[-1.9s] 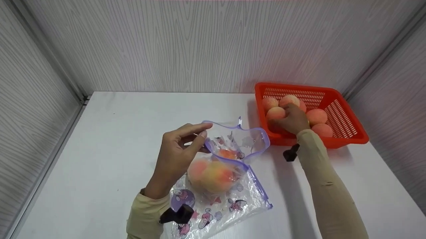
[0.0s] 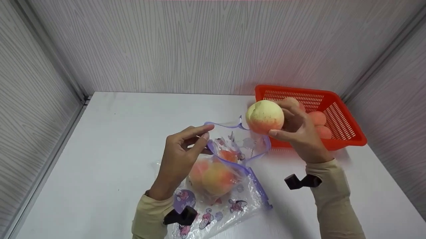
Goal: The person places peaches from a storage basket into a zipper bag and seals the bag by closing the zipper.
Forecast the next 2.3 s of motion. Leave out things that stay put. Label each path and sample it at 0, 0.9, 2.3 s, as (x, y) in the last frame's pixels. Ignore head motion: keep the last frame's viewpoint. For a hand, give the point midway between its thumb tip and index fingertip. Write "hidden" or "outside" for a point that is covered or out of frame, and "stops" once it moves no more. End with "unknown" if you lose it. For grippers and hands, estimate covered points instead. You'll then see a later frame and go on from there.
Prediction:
pale yellow blushed peach: hidden (248, 130) (241, 157)

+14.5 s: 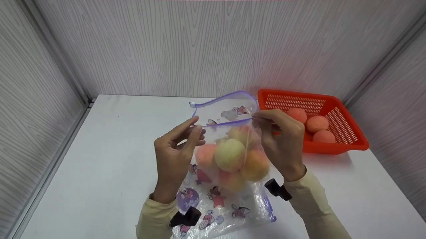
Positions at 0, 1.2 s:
pink and yellow peach: (230, 155) (244, 158)
left hand: (196, 121) (182, 120)
right hand: (254, 114) (283, 112)

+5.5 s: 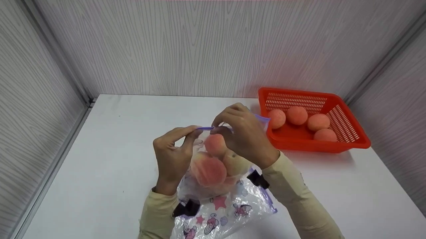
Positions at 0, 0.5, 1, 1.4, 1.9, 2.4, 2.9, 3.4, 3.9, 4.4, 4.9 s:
pink and yellow peach: (236, 162) (237, 165) (237, 167) (236, 168) (234, 168) (235, 170) (238, 170) (238, 170) (236, 169) (234, 168) (239, 170)
left hand: (197, 125) (197, 125) (195, 125) (192, 124) (188, 124) (186, 124) (186, 124) (185, 123) (182, 122) (177, 120) (188, 123)
right hand: (210, 125) (216, 125) (221, 126) (227, 127) (234, 129) (239, 130) (248, 132) (255, 133) (266, 135) (280, 136) (283, 140)

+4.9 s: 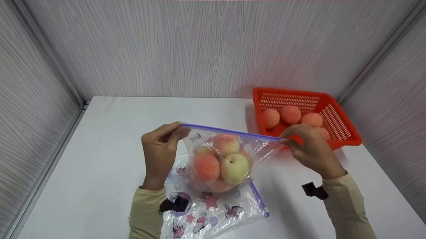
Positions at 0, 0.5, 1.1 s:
clear zipper bag with purple seal: (222, 157) (222, 159) (223, 145)
pink and yellow peach: (235, 169) (236, 167) (238, 150)
left hand: (183, 123) (190, 125) (172, 111)
right hand: (278, 138) (254, 142) (246, 114)

